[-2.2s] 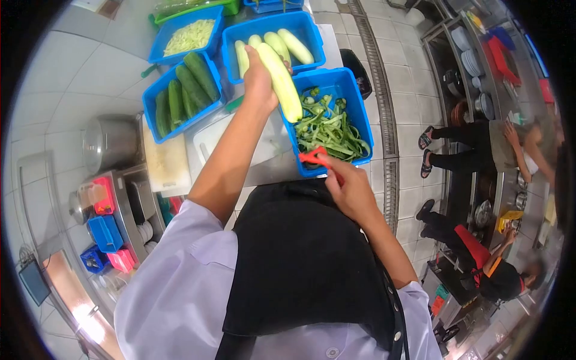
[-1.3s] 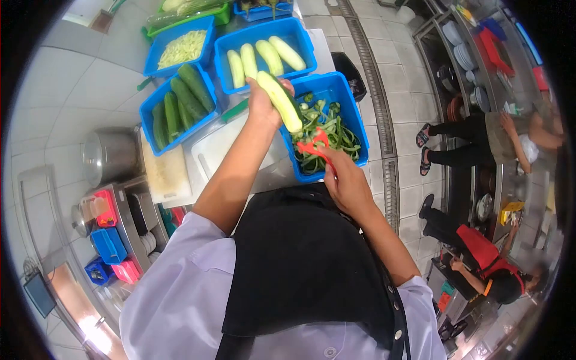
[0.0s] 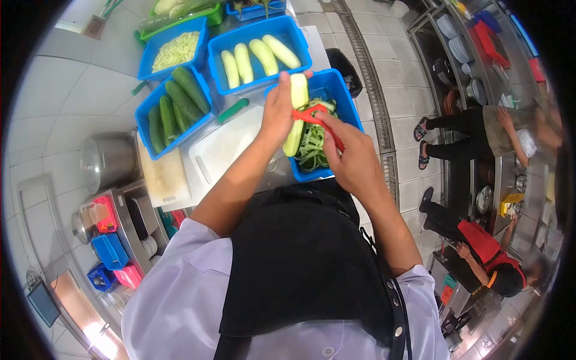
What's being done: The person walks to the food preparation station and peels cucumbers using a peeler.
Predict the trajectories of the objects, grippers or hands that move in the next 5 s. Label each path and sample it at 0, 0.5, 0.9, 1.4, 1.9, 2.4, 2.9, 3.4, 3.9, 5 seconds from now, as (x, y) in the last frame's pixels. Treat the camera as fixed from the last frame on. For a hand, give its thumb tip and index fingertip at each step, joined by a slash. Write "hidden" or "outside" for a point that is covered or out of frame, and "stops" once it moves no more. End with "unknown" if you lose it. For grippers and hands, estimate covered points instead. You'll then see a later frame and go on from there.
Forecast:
red vegetable peeler: (314, 117) (310, 166) (320, 96) (317, 161) (322, 95) (303, 161) (305, 127) (312, 127) (324, 140) (309, 149)
cucumber: (296, 114) (274, 94) (306, 121) (275, 103) (305, 128) (275, 98) (282, 100) (280, 103) (284, 110) (289, 108)
left hand: (281, 71)/(311, 76) (245, 67)/(278, 62) (284, 72)/(316, 77) (248, 71)/(282, 73) (296, 81)/(320, 93) (248, 62)/(282, 63) (253, 67)/(285, 71) (250, 76)/(282, 75) (256, 75)/(291, 78) (267, 66)/(301, 73)
right hand: (327, 136)/(322, 116) (325, 174)/(318, 158) (334, 118)/(329, 98) (331, 173)/(325, 158) (334, 114)/(331, 97) (317, 171)/(310, 155) (318, 148)/(313, 130) (324, 151)/(320, 131) (338, 158)/(333, 141) (324, 161)/(319, 145)

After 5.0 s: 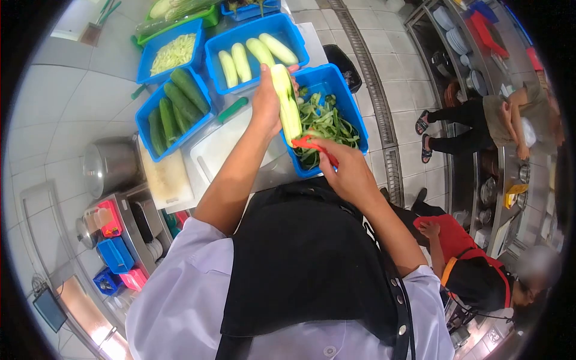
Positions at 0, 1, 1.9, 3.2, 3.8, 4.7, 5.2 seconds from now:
red vegetable peeler: (309, 144) (315, 158) (313, 171) (332, 147) (341, 147) (324, 123) (316, 106)
cucumber: (287, 104) (278, 94) (278, 92) (261, 77) (252, 53) stops
cucumber: (182, 103) (182, 103) (182, 103) (182, 103) (182, 103) (234, 108) (302, 126)
left hand: (264, 64)/(298, 69) (249, 61)/(286, 60) (252, 54)/(289, 56) (271, 61)/(255, 50) (250, 65)/(233, 48) (208, 81)/(242, 76) (293, 102)/(310, 95)
right hand: (324, 156)/(318, 140) (330, 169)/(323, 154) (327, 176)/(320, 163) (342, 160)/(339, 145) (345, 163)/(347, 147) (339, 142)/(339, 113) (336, 134)/(326, 103)

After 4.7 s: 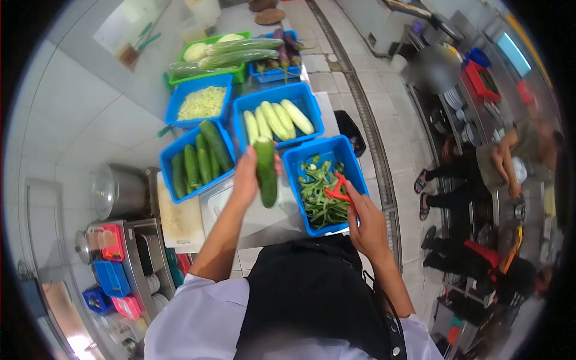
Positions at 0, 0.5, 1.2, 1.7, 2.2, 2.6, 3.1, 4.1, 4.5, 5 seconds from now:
red vegetable peeler: (337, 191) (333, 178) (326, 196) (328, 205) (327, 177) (325, 222) (323, 177) (327, 216) (328, 190) (343, 202)
cucumber: (266, 172) (320, 193) (307, 160) (296, 173) (317, 190) (301, 176) (315, 181) (299, 175) (295, 166) (295, 167)
left hand: (245, 144)/(271, 143) (314, 172)/(327, 166) (287, 135)/(309, 137) (276, 140)/(298, 144) (302, 154)/(326, 159) (277, 142)/(300, 147) (298, 142)/(320, 149) (266, 151)/(291, 149) (262, 147)/(286, 145) (262, 142)/(284, 142)
right hand: (348, 207)/(350, 183) (347, 201)/(342, 176) (336, 214)/(330, 194) (341, 215)/(334, 201) (339, 197)/(333, 177) (338, 233)/(331, 216) (335, 196)/(331, 178) (340, 231)/(333, 213) (339, 212)/(335, 190) (343, 220)/(340, 204)

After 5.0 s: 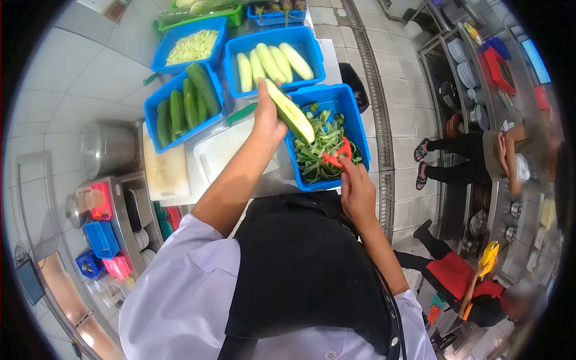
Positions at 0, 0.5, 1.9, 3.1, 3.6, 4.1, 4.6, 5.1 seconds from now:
red vegetable peeler: (340, 156) (340, 115) (312, 178) (333, 108) (322, 131) (313, 172) (320, 115) (316, 175)
cucumber: (289, 112) (319, 138) (284, 101) (306, 135) (309, 135) (289, 120) (310, 133) (285, 108)
left hand: (253, 84)/(279, 85) (315, 102)/(333, 104) (260, 66)/(287, 64) (290, 88)/(319, 102) (293, 88)/(324, 96) (259, 85)/(291, 86) (298, 85)/(322, 93) (254, 75)/(286, 76)
right hand: (339, 176)/(337, 158) (352, 140)/(348, 117) (325, 188)/(318, 174) (346, 131)/(340, 112) (334, 154)/(330, 135) (327, 185)/(323, 170) (332, 137)/(327, 120) (327, 188)/(323, 175)

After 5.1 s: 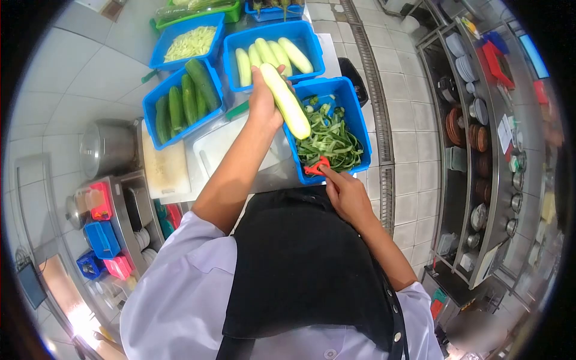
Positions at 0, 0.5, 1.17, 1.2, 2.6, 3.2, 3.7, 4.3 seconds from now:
red vegetable peeler: (319, 167) (343, 115) (337, 116) (337, 116) (327, 163) (329, 111) (315, 122) (313, 170)
cucumber: (285, 101) (313, 137) (319, 138) (319, 139) (284, 108) (312, 147) (305, 127) (281, 100)
left hand: (254, 68)/(286, 69) (302, 88)/(328, 101) (316, 91)/(343, 105) (314, 89)/(342, 103) (258, 68)/(283, 75) (306, 99)/(328, 115) (292, 80)/(319, 91) (254, 67)/(279, 68)
right hand: (330, 181)/(325, 167) (355, 140)/(351, 119) (347, 140)/(345, 120) (346, 142)/(344, 122) (339, 176)/(334, 161) (342, 127)/(338, 112) (326, 142)/(324, 124) (326, 179)/(320, 166)

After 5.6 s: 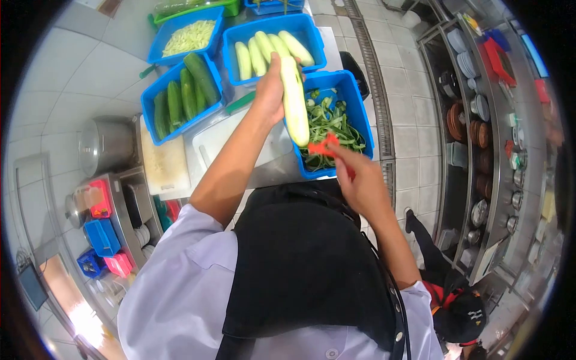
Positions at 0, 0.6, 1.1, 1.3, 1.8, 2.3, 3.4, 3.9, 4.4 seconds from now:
red vegetable peeler: (325, 148) (327, 160) (351, 125) (346, 96) (332, 109) (322, 144) (338, 94) (326, 133) (350, 97)
cucumber: (294, 101) (292, 109) (305, 123) (320, 129) (317, 125) (302, 102) (320, 128) (306, 103) (320, 117)
left hand: (271, 54)/(299, 61) (262, 75)/(290, 79) (294, 80)/(317, 96) (314, 87)/(334, 100) (308, 81)/(330, 88) (282, 66)/(307, 70) (317, 87)/(336, 90) (287, 66)/(307, 71) (313, 76)/(331, 82)
right hand: (337, 161)/(333, 147) (340, 173)/(335, 155) (365, 145)/(360, 127) (359, 121)/(357, 102) (341, 131)/(340, 113) (337, 163)/(332, 146) (350, 114)/(347, 97) (338, 151)/(333, 134) (358, 123)/(355, 105)

